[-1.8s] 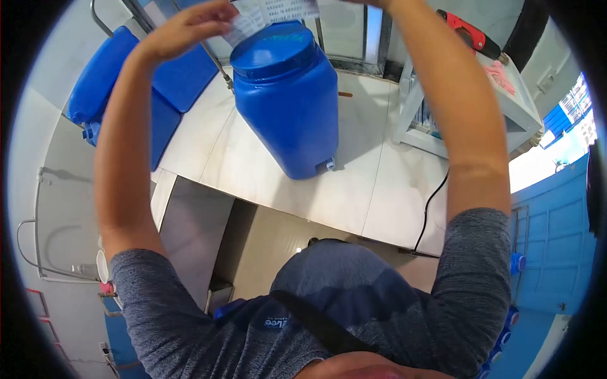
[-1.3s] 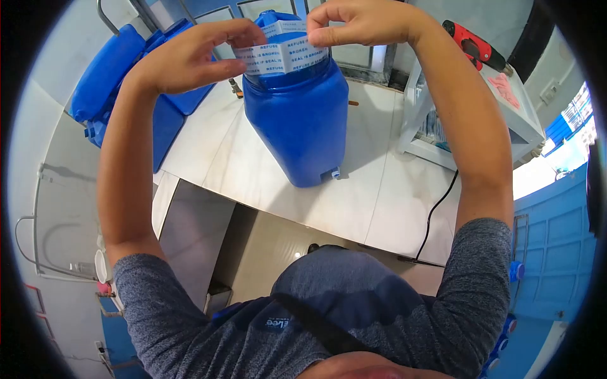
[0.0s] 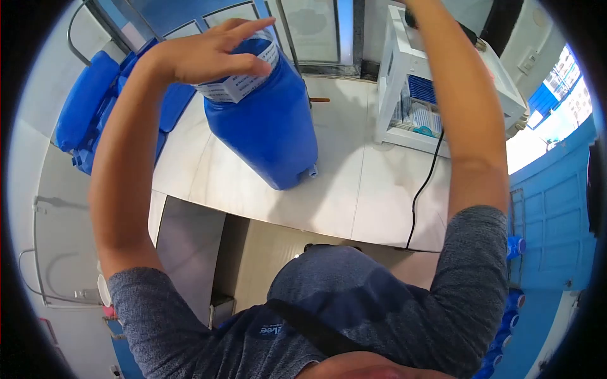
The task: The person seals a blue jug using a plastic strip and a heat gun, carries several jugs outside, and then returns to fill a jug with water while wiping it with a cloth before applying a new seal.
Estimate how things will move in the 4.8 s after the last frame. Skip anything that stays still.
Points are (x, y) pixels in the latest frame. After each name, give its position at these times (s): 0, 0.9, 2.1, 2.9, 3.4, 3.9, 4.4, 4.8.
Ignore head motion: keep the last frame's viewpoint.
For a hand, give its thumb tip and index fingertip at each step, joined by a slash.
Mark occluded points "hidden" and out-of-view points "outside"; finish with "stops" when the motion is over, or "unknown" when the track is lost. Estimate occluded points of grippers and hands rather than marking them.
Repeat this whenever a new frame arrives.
white printed plastic seal band: (242, 81) (256, 82) (252, 83) (252, 85) (254, 79) (252, 81) (229, 91) (229, 91)
red and black heat gun: (453, 33) (466, 31) (410, 177) (376, 183) (402, 129) (399, 151) (382, 163) (403, 148)
left hand: (259, 73)/(266, 23) (257, 74)/(247, 12) (220, 112)/(269, 30) (221, 115)/(279, 32) (221, 108)/(275, 32) (223, 110)/(277, 31) (239, 62)/(240, 21) (258, 37)/(252, 30)
right hand: outside (457, 9)/(454, 16) (404, 239)/(408, 185) (380, 228)/(380, 181) (395, 197)/(394, 156) (400, 208)/(397, 173) (393, 213)/(386, 181) (401, 212)/(394, 176)

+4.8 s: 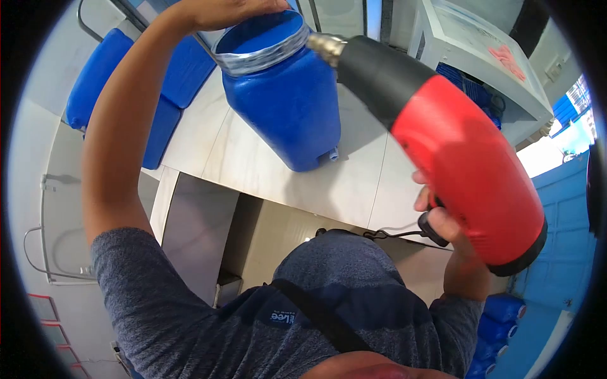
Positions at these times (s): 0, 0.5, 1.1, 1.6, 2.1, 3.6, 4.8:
white printed plastic seal band: (263, 54) (263, 54) (263, 54) (263, 54) (263, 54) (263, 54) (285, 40)
red and black heat gun: (439, 137) (415, 149) (426, 97) (424, 145) (405, 145) (473, 112) (468, 25)
blue jug with blue lid: (284, 98) (284, 98) (284, 98) (284, 98) (284, 98) (284, 98) (288, 86)
left hand: (285, 7)/(278, 2) outside (297, 6)/(292, 10) (277, 7)/(265, 11) (269, 4)/(265, 6) (238, 69)/(215, 11) (275, 54)/(262, 0)
right hand: (432, 207)/(429, 167) (420, 211)/(415, 168) (444, 190)/(430, 126) (430, 222)/(420, 175) (404, 201)/(393, 158) (496, 172)/(477, 125) outside/(297, 0)

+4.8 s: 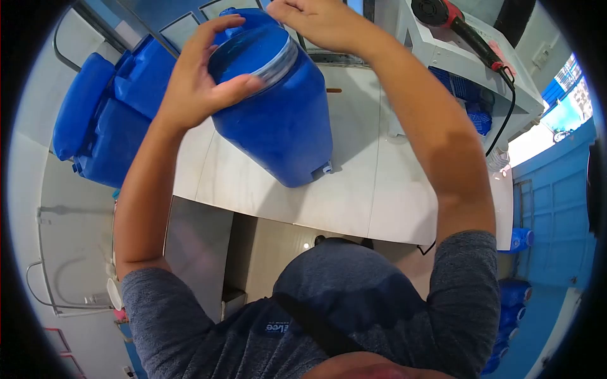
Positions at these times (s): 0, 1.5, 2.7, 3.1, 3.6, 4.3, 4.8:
white printed plastic seal band: (269, 68) (205, 238) (471, 291) (509, 286) (512, 285) (536, 258) (548, 202)
blue jug with blue lid: (275, 109) (272, 228) (451, 289) (491, 286) (493, 285) (516, 274) (534, 221)
blue jug with purple lid: hidden (507, 244) (507, 244) (507, 244) (510, 240) (488, 211) (488, 183)
left hand: (259, 79)/(239, 18) (189, 141)/(189, 147) (459, 298)/(455, 294) (516, 256)/(514, 254) (523, 245)/(517, 242) (514, 218)/(511, 217) (515, 181)/(514, 181)
right hand: (274, 10)/(277, 14) (374, 269)/(375, 239) (459, 305)/(457, 306) (495, 286)/(495, 287) (498, 288)/(499, 291) (522, 273)/(521, 275) (541, 223)/(540, 226)

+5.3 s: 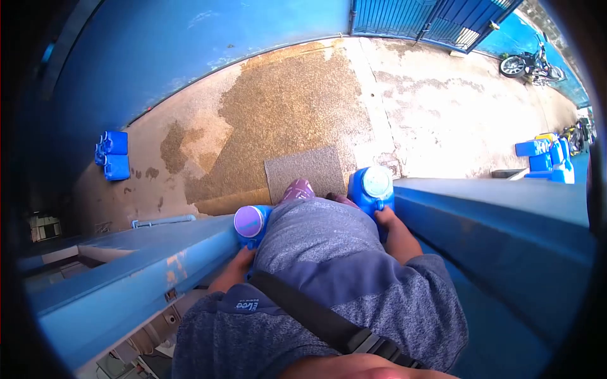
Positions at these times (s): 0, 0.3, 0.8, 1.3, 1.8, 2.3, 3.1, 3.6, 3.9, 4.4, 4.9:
white printed plastic seal band: (377, 182) (372, 121) (343, 57) (323, 19) (319, 12) hidden hidden hidden hidden hidden hidden
blue jug with blue lid: (372, 194) (373, 155) (360, 98) (332, 53) (323, 41) (323, 41) hidden hidden hidden hidden hidden
blue jug with purple lid: (253, 227) (266, 186) (277, 131) (293, 70) (297, 52) (297, 52) hidden hidden hidden hidden hidden
left hand: (259, 249)/(262, 246) (265, 190)/(267, 190) (280, 108)/(280, 110) (295, 47)/(290, 48) (247, 86)/(245, 86) (320, 69)/(322, 67) (370, 291)/(375, 290) (346, 366)/(350, 365) outside outside outside
right hand: (375, 212)/(380, 211) (376, 156)/(380, 159) (354, 86)/(359, 91) (328, 42)/(334, 41) (356, 96)/(362, 99) (310, 213)/(313, 217) (256, 281)/(254, 278) (259, 344)/(257, 339) (247, 366)/(246, 362) (203, 355)/(201, 350) (181, 343)/(180, 339)

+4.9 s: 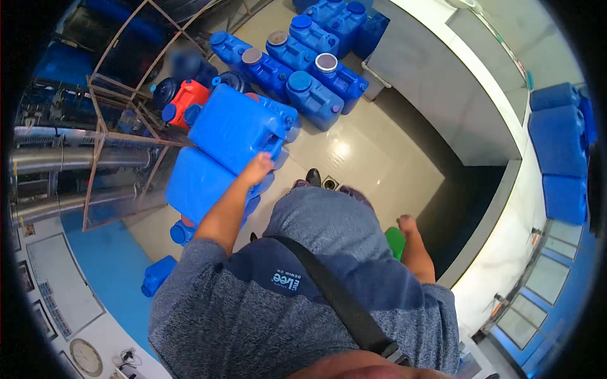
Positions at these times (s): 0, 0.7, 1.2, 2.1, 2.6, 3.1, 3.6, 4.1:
left hand: (271, 166)/(269, 161) (295, 197)/(291, 197) (289, 108)/(284, 112) (305, 50)/(279, 45) stops
right hand: (394, 224)/(397, 220) (386, 79)/(386, 78) (371, 72)/(370, 71) (323, 45)/(320, 44) (302, 15)/(300, 14) (299, 7)/(297, 5) outside outside

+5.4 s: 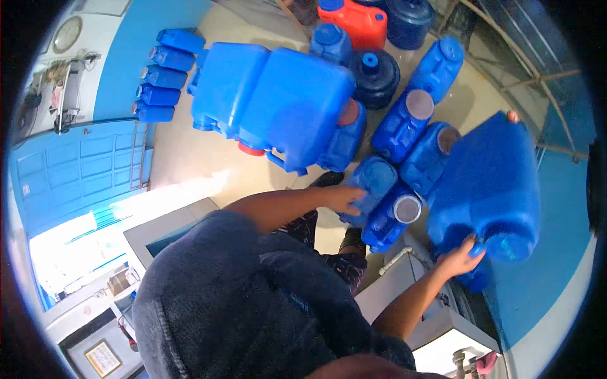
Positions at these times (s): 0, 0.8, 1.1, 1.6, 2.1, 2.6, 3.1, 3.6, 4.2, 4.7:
blue jug with green lettering on lid: (486, 189) (288, 335) (203, 338) (158, 337) (168, 362) (158, 361) (167, 358) (166, 361) (151, 357) (151, 357)
left hand: (357, 215)/(366, 192) (350, 216)/(375, 225) (263, 322)/(282, 326) (196, 332)/(203, 335) (163, 369)/(162, 375) (153, 370)/(150, 374) (154, 367)/(155, 375) (154, 368)/(153, 377) (130, 329)/(132, 331) (131, 325)/(135, 327)
right hand: (474, 236)/(477, 237) (239, 367)/(247, 373) (163, 339)/(166, 347) (127, 337)/(126, 343) (156, 378)/(155, 375) (130, 345)/(132, 347) (135, 301)/(136, 302) (135, 301)/(136, 300) (127, 322)/(128, 321) (128, 320)/(129, 320)

